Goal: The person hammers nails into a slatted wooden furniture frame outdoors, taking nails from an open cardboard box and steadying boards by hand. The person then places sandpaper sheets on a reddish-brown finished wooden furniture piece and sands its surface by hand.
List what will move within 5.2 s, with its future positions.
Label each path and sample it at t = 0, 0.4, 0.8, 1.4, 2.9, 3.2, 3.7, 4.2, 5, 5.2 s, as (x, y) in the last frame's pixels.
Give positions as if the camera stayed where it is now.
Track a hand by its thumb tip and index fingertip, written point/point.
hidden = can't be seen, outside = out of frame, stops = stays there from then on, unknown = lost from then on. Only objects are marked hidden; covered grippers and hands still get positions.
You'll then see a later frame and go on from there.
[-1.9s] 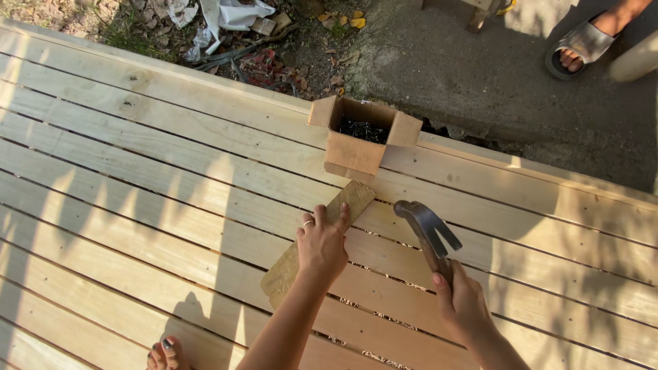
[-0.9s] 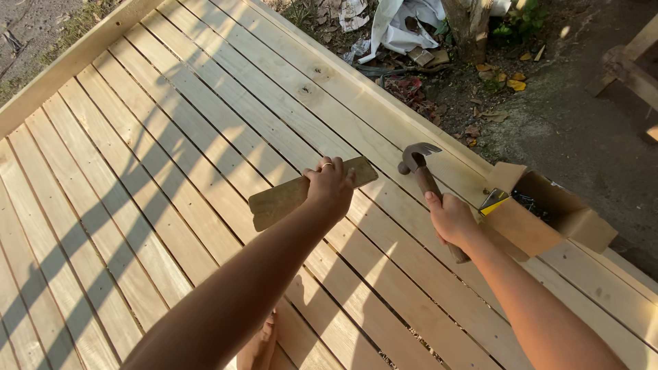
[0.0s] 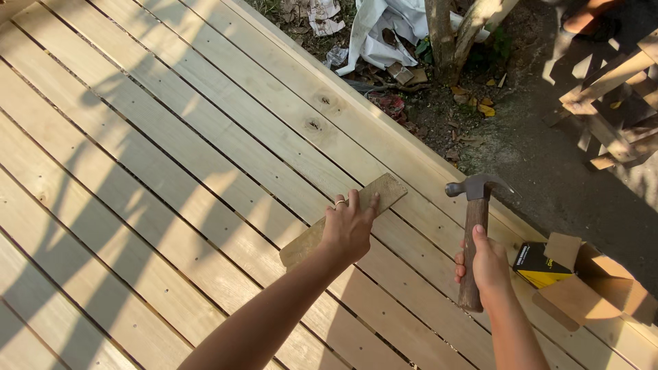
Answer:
claw hammer with wooden handle: (476, 226) (416, 96) (354, 139) (389, 116) (247, 64) (258, 38) (241, 23) (239, 86) outside (68, 9)
flat scrap wood block: (342, 220) (248, 195) (262, 165) (265, 157) (200, 114) (183, 100) (143, 98) (129, 109) (120, 70) (120, 70)
left hand: (358, 228)/(373, 192) (275, 199)/(277, 161) (288, 168)/(288, 134) (297, 155)/(290, 138) (236, 129)/(225, 104) (220, 114)/(205, 93) (186, 119)/(168, 100) (169, 113)/(149, 92) (126, 122)/(92, 112) (131, 122)/(99, 112)
right hand: (476, 223)/(460, 242) (401, 129)/(396, 136) (353, 148)/(361, 167) (385, 116)/(406, 141) (247, 72)/(266, 79) (259, 45)/(272, 66) (241, 28)/(255, 52) (243, 95)/(259, 103) outside/(98, 2) (74, 20)/(100, 29)

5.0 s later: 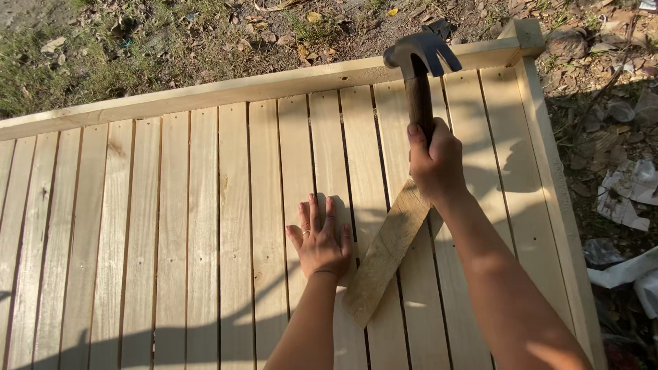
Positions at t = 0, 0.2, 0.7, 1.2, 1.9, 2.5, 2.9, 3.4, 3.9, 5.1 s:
claw hammer with wooden handle: (419, 103) (383, 109) (355, 140) (354, 164) (286, 248) (249, 236) (258, 230) (219, 236) (163, 225) (135, 241)
left hand: (345, 227)/(328, 197) (349, 229)/(332, 199) (353, 224)/(337, 194) (246, 264)/(219, 253) (251, 255)/(224, 241) (244, 255)/(216, 250) (174, 283)/(143, 287) (184, 282)/(154, 282) (183, 280)/(155, 280) (124, 319)/(92, 318)
right hand: (411, 127)/(416, 136) (380, 126)/(393, 134) (355, 155)/(371, 174) (352, 178)/(362, 195) (289, 265)/(310, 258) (250, 249)/(262, 242) (263, 245)/(270, 238) (221, 249)/(239, 243) (166, 237)/(193, 242) (132, 252)/(156, 250)

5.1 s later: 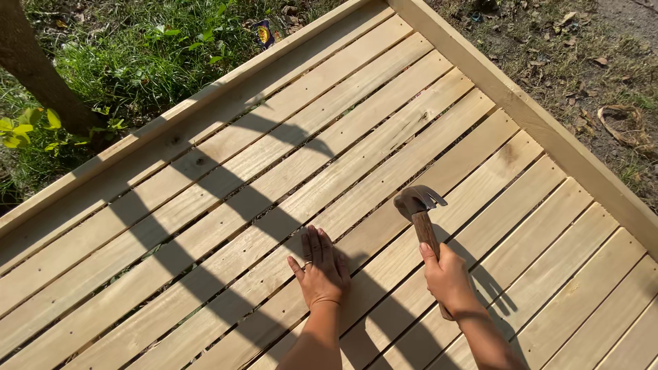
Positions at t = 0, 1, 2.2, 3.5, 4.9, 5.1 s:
claw hammer with wooden handle: (426, 235) (365, 145) (328, 99) (241, 190) (106, 290) (114, 287)
left hand: (338, 257)/(320, 230) (341, 257)/(323, 230) (339, 262)/(321, 234) (243, 280)/(214, 271) (191, 367)/(152, 368) (181, 359)/(137, 366)
right hand: (421, 244)/(428, 256) (361, 146)/(374, 161) (325, 107)/(339, 119) (240, 198)/(255, 199) (126, 315)/(141, 302) (118, 299)/(140, 291)

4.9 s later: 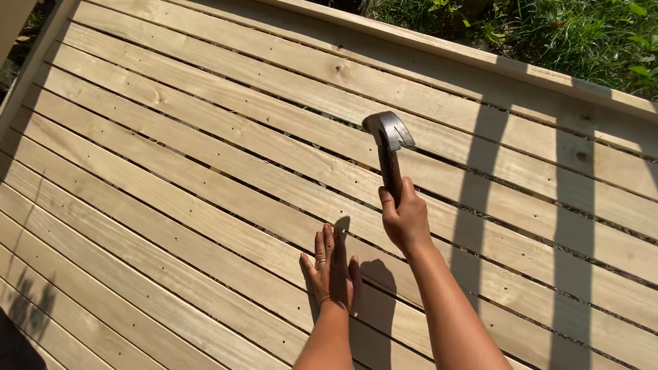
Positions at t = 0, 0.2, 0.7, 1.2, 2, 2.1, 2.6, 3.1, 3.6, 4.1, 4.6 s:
claw hammer with wooden handle: (391, 166) (390, 168) (401, 171) (397, 189) (395, 221) (391, 223) (244, 125) (278, 202) (275, 280) outside outside
left hand: (350, 261)/(335, 230) (355, 251)/(339, 222) (361, 254)/(342, 225) (359, 245)/(338, 216) (353, 240)/(337, 209) (319, 234)/(306, 205) (254, 228)/(225, 208) (248, 225)/(225, 201) (216, 277)/(203, 249) outside outside
right hand: (382, 197)/(391, 198) (385, 179)/(394, 188) (401, 190)/(405, 206) (398, 206)/(402, 223) (389, 229)/(395, 239) (381, 229)/(390, 242) (245, 145)/(256, 152) (273, 200)/(282, 222) (262, 312)/(268, 313) outside outside

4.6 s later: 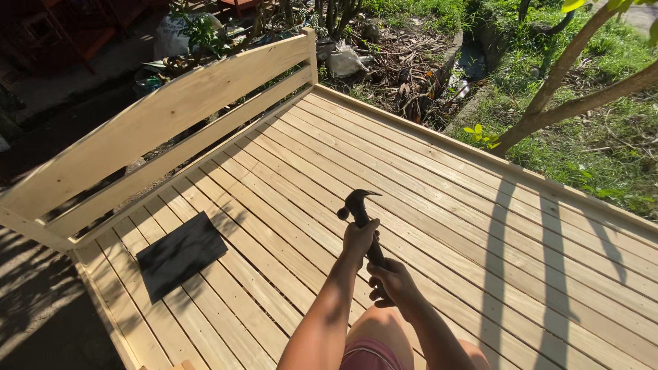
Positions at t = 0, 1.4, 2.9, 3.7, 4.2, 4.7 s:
claw hammer with wooden handle: (368, 231) (399, 179) (339, 129) (395, 209) (405, 243) (403, 239)
left hand: (379, 221)/(378, 233) (347, 195)/(337, 188) (354, 207)/(336, 196) (350, 202)/(335, 192) (381, 265)/(367, 251) (398, 284)/(381, 264)
right hand: (370, 268)/(370, 271) (401, 189)/(399, 199) (342, 131)/(347, 142) (390, 220)/(397, 227) (411, 266)/(419, 266) (430, 289)/(438, 272)

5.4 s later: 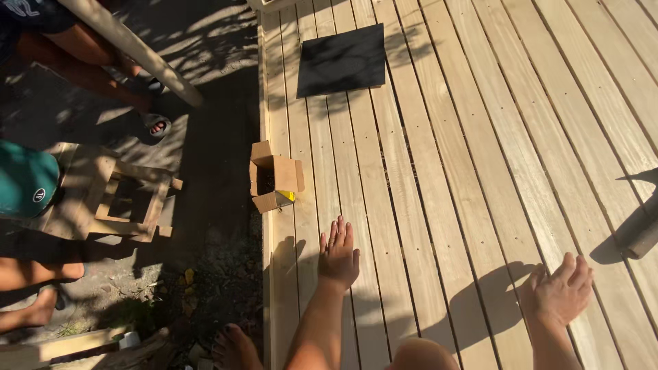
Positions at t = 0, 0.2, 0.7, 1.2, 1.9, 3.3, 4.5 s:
open cardboard box of nails: (273, 179) (273, 179) (283, 166) (320, 145) (301, 153) stops
left hand: (359, 253)/(350, 225) (313, 215)/(291, 189) (305, 184)/(276, 173) (355, 174)/(317, 154) (311, 177)/(295, 157) (311, 209)/(313, 182) (307, 216)/(312, 193)
right hand: (538, 260)/(573, 249) (389, 199)/(395, 178) (359, 207)/(368, 182) (366, 210)/(378, 183) (385, 205)/(398, 189) (305, 263)/(339, 235) (296, 261)/(328, 233)

